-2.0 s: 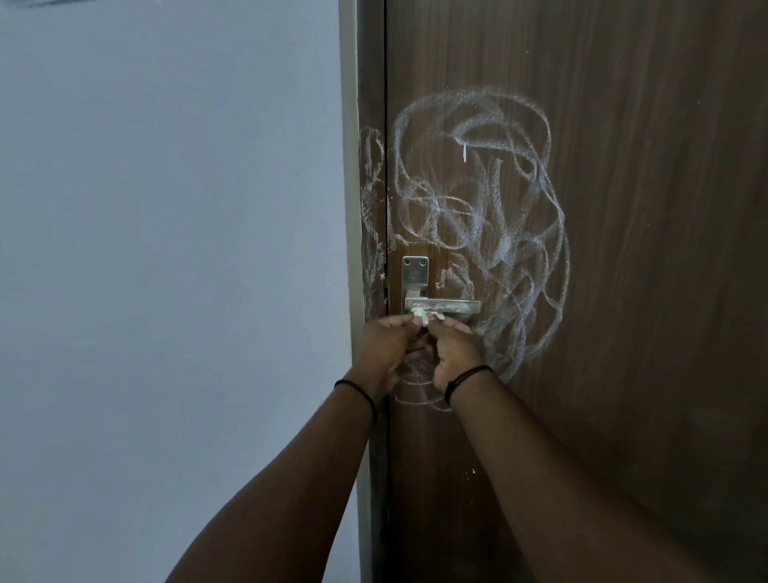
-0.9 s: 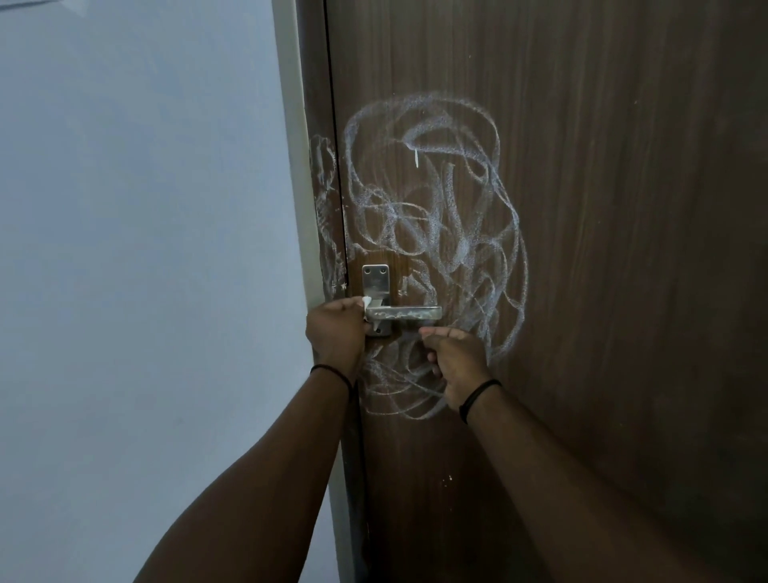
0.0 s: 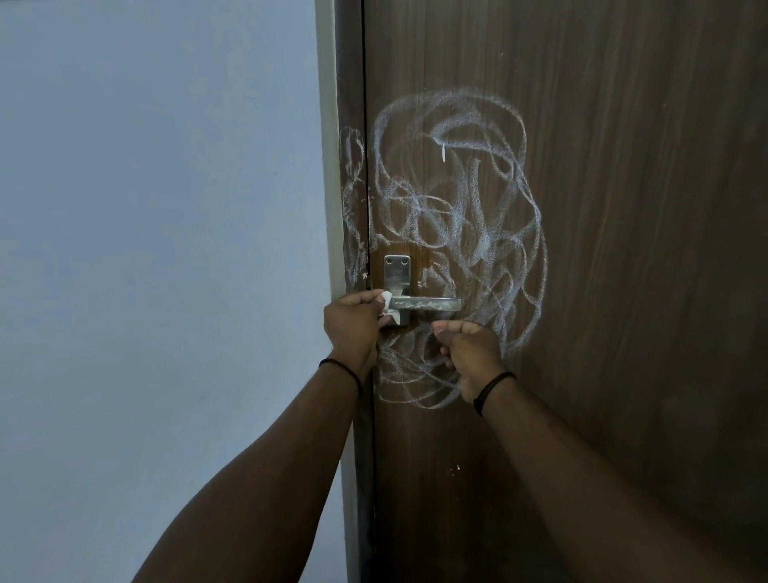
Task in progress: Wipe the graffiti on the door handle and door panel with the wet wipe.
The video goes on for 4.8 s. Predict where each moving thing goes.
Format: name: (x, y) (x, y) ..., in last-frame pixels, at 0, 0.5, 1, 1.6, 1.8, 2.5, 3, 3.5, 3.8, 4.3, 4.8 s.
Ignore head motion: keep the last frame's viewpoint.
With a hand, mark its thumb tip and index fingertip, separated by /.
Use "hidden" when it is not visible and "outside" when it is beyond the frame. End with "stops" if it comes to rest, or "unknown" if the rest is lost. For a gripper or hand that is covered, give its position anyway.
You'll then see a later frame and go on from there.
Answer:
crumpled white wet wipe: (389, 307) (404, 332) (427, 275) (405, 288) (411, 253) (389, 264) (383, 272) (394, 276) (367, 266) (404, 265) (400, 280)
left hand: (383, 299)/(384, 291) (394, 333)/(402, 327) (366, 292)/(383, 301) (357, 272)/(379, 275) (359, 274)/(379, 276) (362, 277)/(384, 273) (360, 282)/(382, 276) (358, 283)/(379, 281) stops
right hand: (439, 332)/(433, 325) (409, 341)/(410, 326) (428, 277)/(427, 273) (410, 291)/(416, 288) (412, 257)/(419, 266) (407, 267)/(396, 270) (397, 276)/(389, 281) (406, 278)/(398, 280) (377, 275)/(376, 279) (413, 262)/(409, 269) (407, 289)/(411, 289)

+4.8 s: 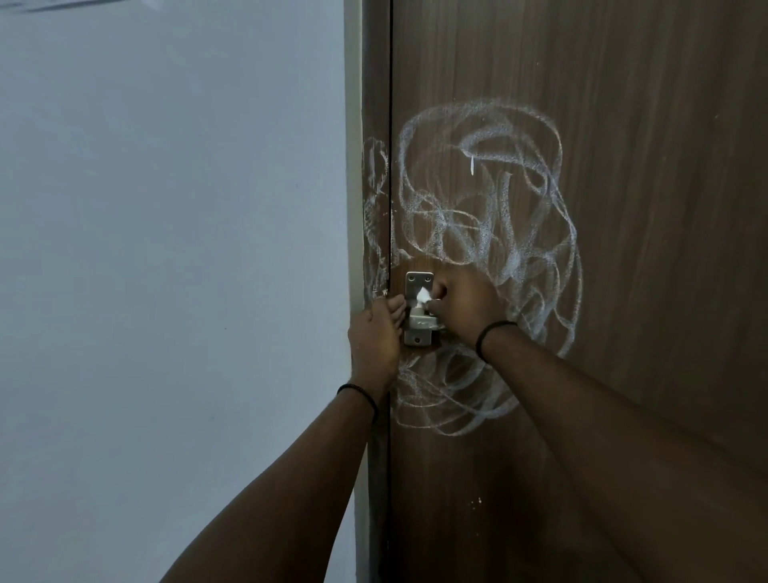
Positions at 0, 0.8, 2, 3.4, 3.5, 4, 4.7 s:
crumpled white wet wipe: (424, 297) (429, 305) (420, 332) (415, 335) (413, 319) (414, 336) (441, 322)
left hand: (383, 302)/(402, 300) (383, 313)/(400, 311) (405, 329)/(412, 319) (397, 320)/(409, 307) (399, 318)/(411, 303) (415, 321)/(414, 315) (431, 328)/(436, 316)
right hand: (432, 306)/(436, 306) (427, 328)/(434, 313) (414, 345)/(420, 359) (451, 368)/(441, 364) (443, 368)/(431, 366) (418, 350)/(418, 328) (456, 312)/(455, 303)

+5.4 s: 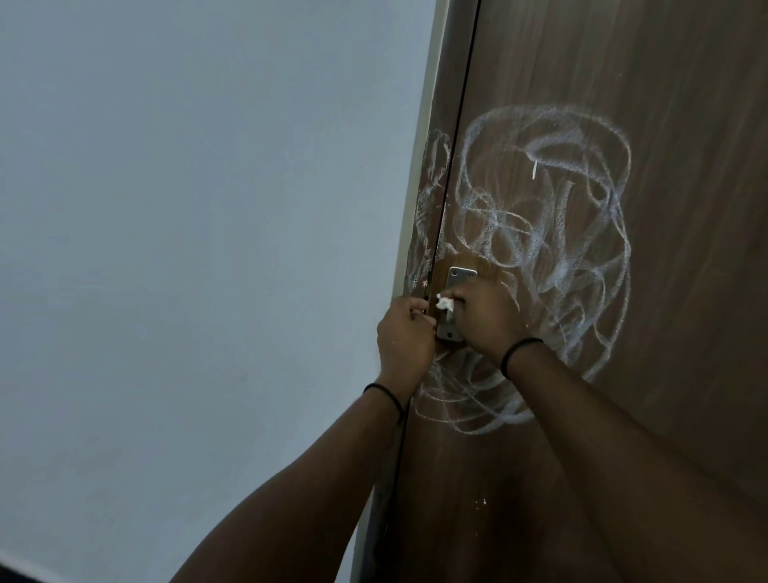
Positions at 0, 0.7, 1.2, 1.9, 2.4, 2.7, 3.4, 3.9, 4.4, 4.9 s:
crumpled white wet wipe: (445, 303) (480, 315) (462, 301) (453, 317) (470, 319) (552, 326) (502, 327) (427, 309) (554, 329) (472, 313)
left hand: (418, 321)/(431, 309) (428, 313)/(441, 303) (421, 322)/(432, 311) (437, 314)/(444, 302) (443, 302)/(455, 312) (443, 302)/(452, 323) (418, 302)/(430, 311) (411, 292)/(451, 314) (435, 289)/(467, 311) (442, 295)/(462, 317)
right hand: (461, 304)/(443, 303) (503, 316)/(482, 311) (476, 309)/(466, 297) (455, 329)/(456, 334) (484, 338)/(478, 322) (570, 346)/(566, 327) (534, 348)/(519, 323) (445, 317)/(432, 302) (575, 335)/(564, 319) (481, 308)/(481, 319)

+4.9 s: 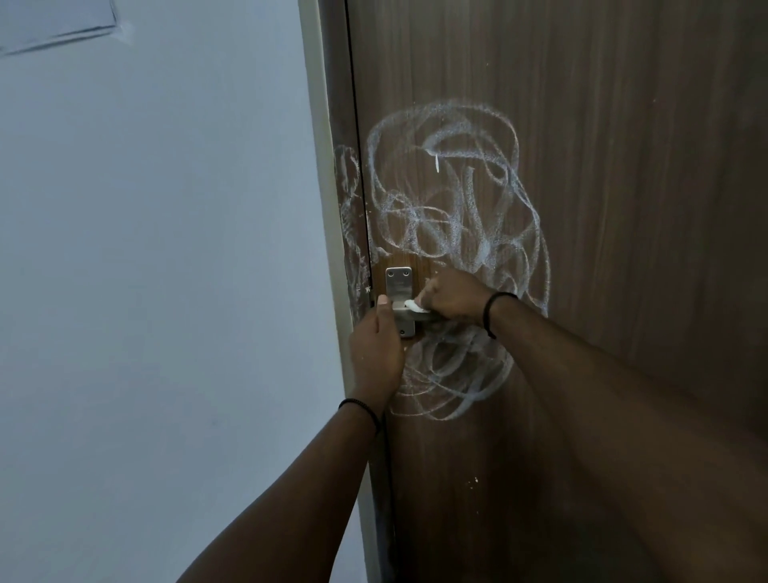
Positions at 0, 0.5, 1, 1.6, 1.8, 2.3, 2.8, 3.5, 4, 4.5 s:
crumpled white wet wipe: (415, 307) (411, 314) (482, 319) (414, 326) (453, 317) (408, 301) (393, 297) (419, 304) (418, 330) (380, 335)
left hand: (379, 297)/(405, 312) (380, 295)/(403, 308) (379, 296)/(405, 310) (361, 301)/(389, 319) (374, 309)/(400, 327) (364, 325)/(378, 318) (357, 331)/(372, 325) (361, 334)/(373, 325) (367, 348)/(383, 346) (355, 335)/(373, 341)
right hand: (421, 300)/(426, 309) (415, 305)/(414, 316) (482, 313)/(475, 314) (411, 325)/(411, 318) (458, 326)/(454, 315) (425, 310)/(408, 298) (409, 299)/(389, 296) (415, 320)/(418, 316) (416, 328)/(420, 331) (376, 337)/(377, 339)

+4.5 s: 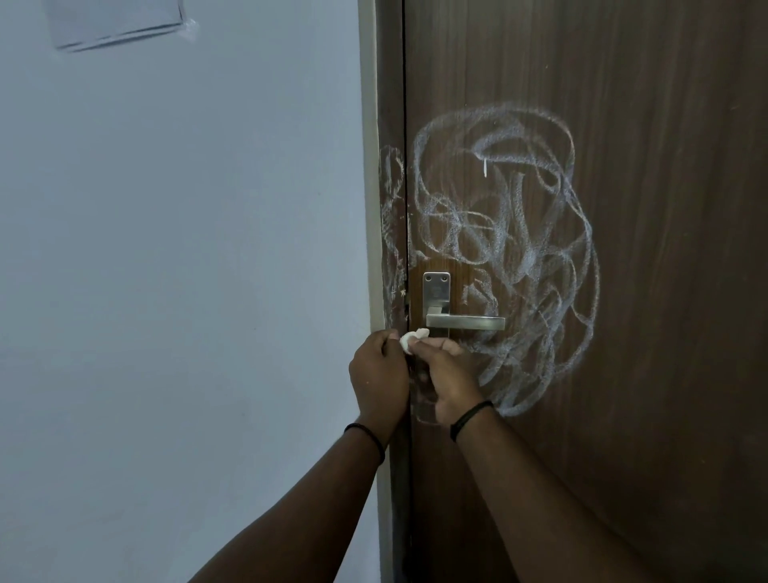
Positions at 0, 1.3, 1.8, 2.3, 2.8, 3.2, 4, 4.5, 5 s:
crumpled white wet wipe: (413, 340) (432, 244) (424, 259) (414, 251) (455, 261) (455, 260) (454, 248) (463, 217) (437, 205)
left hand: (388, 339)/(406, 347) (434, 305)/(434, 273) (442, 305)/(437, 275) (445, 303)/(440, 269) (446, 303)/(437, 267) (446, 298)/(440, 266) (457, 287)/(440, 271) (457, 291)/(440, 264) (446, 290)/(443, 261)
right hand: (409, 342)/(410, 344) (439, 255)/(435, 250) (444, 263)/(427, 266) (421, 247)/(414, 250) (468, 271)/(458, 267) (466, 274)/(461, 266) (466, 265)/(460, 257) (470, 220)/(462, 220) (451, 218)/(444, 211)

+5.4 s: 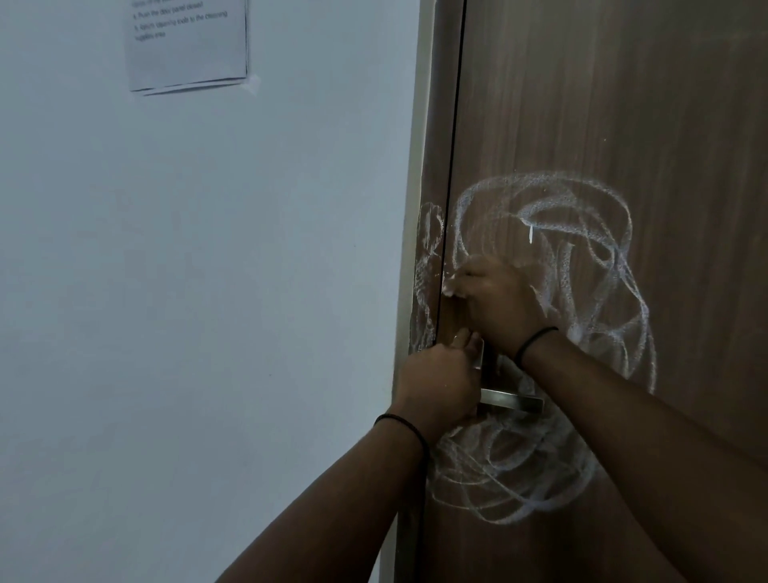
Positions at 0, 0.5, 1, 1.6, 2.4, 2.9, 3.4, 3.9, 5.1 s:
crumpled white wet wipe: (449, 287) (453, 289) (510, 273) (482, 249) (447, 255) (463, 248) (480, 198) (468, 192) (523, 189)
left hand: (471, 363)/(476, 327) (466, 366)/(478, 326) (474, 358)/(477, 328) (477, 341)/(466, 356) (488, 336)/(470, 360) (480, 336)/(468, 353) (480, 333)/(468, 352) (480, 337)/(468, 357) (478, 349)/(471, 361)
right hand: (459, 293)/(452, 294) (466, 298)/(458, 296) (522, 292)/(515, 283) (492, 263)/(481, 261) (461, 264)/(447, 266) (475, 258)/(462, 261) (489, 211)/(479, 213) (471, 204)/(470, 206) (536, 205)/(524, 203)

